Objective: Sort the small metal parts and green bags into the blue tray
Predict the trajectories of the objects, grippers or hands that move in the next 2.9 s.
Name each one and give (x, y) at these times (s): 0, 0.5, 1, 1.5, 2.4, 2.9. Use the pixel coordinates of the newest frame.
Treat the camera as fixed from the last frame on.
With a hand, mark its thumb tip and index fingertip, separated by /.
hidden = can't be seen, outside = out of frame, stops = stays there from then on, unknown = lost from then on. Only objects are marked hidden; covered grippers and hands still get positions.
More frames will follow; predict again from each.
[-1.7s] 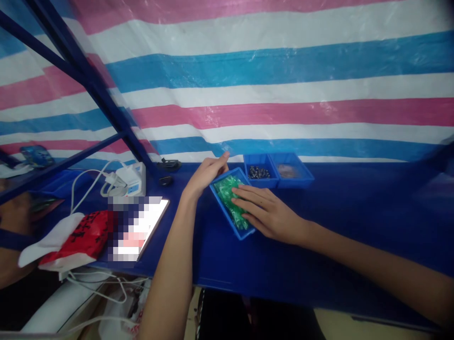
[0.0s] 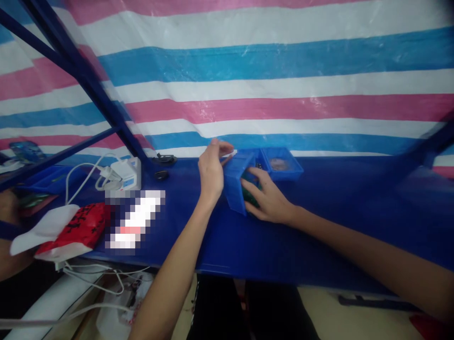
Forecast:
small blue plastic tray: (238, 180) (233, 179) (232, 179) (227, 177) (228, 174) (223, 173)
bunch of green bags: (250, 192) (246, 195) (249, 208) (253, 208) (268, 205) (267, 203)
left hand: (216, 141)/(234, 150) (246, 196)/(227, 173) (244, 196)/(225, 172) (239, 195)/(216, 172) (237, 195)/(215, 171) (232, 193)/(205, 169)
right hand: (245, 202)/(236, 180) (246, 199)/(236, 175) (242, 201)/(229, 184) (252, 210)/(241, 195) (235, 210)/(226, 192) (238, 209)/(230, 202)

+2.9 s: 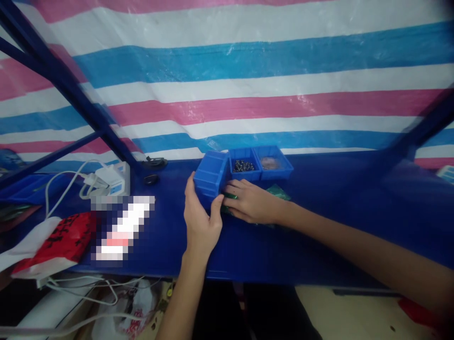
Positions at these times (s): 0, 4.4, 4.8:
small blue plastic tray: (211, 176) (213, 165) (213, 165)
bunch of green bags: (258, 203) (248, 206) (246, 204)
right hand: (229, 211)/(221, 204) (272, 195)/(266, 185) (269, 227)/(261, 199)

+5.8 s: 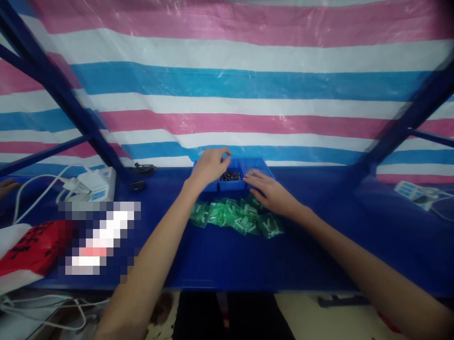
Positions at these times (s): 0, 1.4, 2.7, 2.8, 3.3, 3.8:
small blue plastic tray: (232, 175) (232, 175) (250, 170) (251, 171) (253, 176) (249, 181)
small dark metal parts: (231, 176) (231, 176) (249, 174) (251, 175) (254, 185) (251, 192)
left hand: (229, 157)/(233, 156) (224, 186)/(223, 183) (239, 186)/(238, 182) (239, 186)/(239, 183) (228, 201)/(232, 180) (237, 215)/(225, 199)
right hand: (253, 191)/(241, 181) (253, 189)/(245, 179) (265, 166)/(262, 167) (264, 167)/(261, 170) (262, 174)/(263, 167) (258, 180)/(264, 166)

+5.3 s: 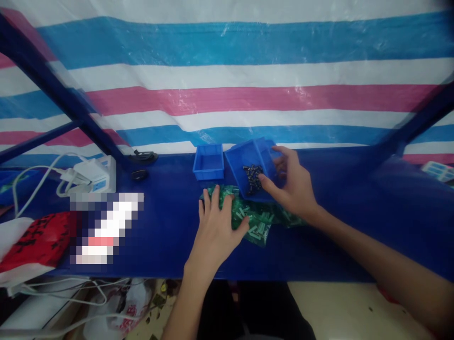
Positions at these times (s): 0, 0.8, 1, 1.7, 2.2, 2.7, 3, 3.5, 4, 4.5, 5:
small blue plastic tray: (253, 170) (249, 172) (249, 172) (246, 179) (246, 176) (253, 168) (256, 164) (271, 141) (238, 149) (237, 157) (237, 159)
small dark metal parts: (253, 178) (248, 190) (248, 197) stops
left hand: (247, 218)/(235, 200) (248, 217)/(239, 193) (248, 217)/(239, 193) (247, 216)/(240, 191) (249, 215)/(243, 191) (243, 192)/(250, 189) (245, 188)/(255, 188) (243, 174)/(247, 156) (230, 157)/(233, 156) (230, 170)/(232, 161) (227, 173)/(230, 168)
right hand: (259, 176)/(271, 148) (255, 189)/(261, 156) (255, 190)/(260, 157) (257, 201)/(258, 169) (263, 195)/(261, 166) (267, 185)/(264, 158) (271, 182)/(270, 155) (283, 151)/(296, 129) (247, 141)/(249, 145) (262, 149)/(264, 143) (281, 156)/(279, 151)

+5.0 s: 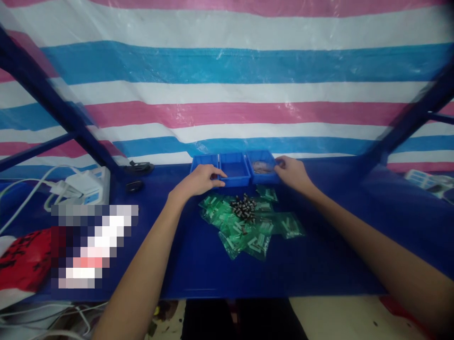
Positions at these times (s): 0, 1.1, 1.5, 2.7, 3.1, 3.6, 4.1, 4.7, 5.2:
small blue plastic tray: (262, 167) (263, 169) (271, 160) hidden hidden (266, 164) hidden hidden hidden
clear bags of metal parts: (262, 167) (261, 169) (269, 162) (258, 175) (248, 172) (262, 166) (254, 179) (254, 179) (247, 190)
left hand: (225, 184)/(227, 179) (229, 180)/(228, 181) (234, 173)/(233, 165) (256, 193)/(253, 170) (250, 191)/(256, 193) (236, 193)/(234, 173) (250, 195)/(256, 174) (250, 193)/(253, 196) (239, 194)/(239, 191)
right hand: (276, 167)/(274, 162) (274, 168)/(271, 168) (283, 160)/(278, 162) (262, 177)/(268, 162) (261, 176)/(269, 162) (272, 167)/(281, 151) (260, 180)/(268, 160) (260, 181)/(270, 156) (261, 182)/(267, 153)

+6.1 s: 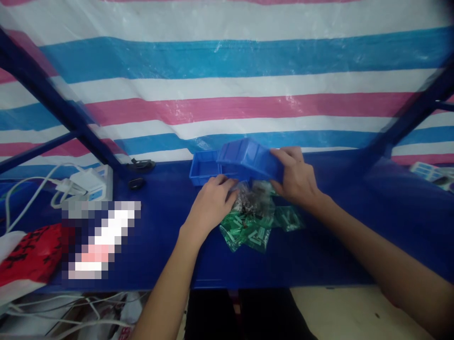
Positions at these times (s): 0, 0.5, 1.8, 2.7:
small blue plastic tray: (250, 161) (280, 144) (263, 159) (262, 162)
left hand: (236, 190)/(240, 182) (223, 177)/(226, 170) (225, 175)/(230, 174) (226, 171)/(229, 162)
right hand: (267, 177)/(268, 150) (287, 149)/(295, 143) (261, 174)/(248, 168) (266, 168)/(259, 166)

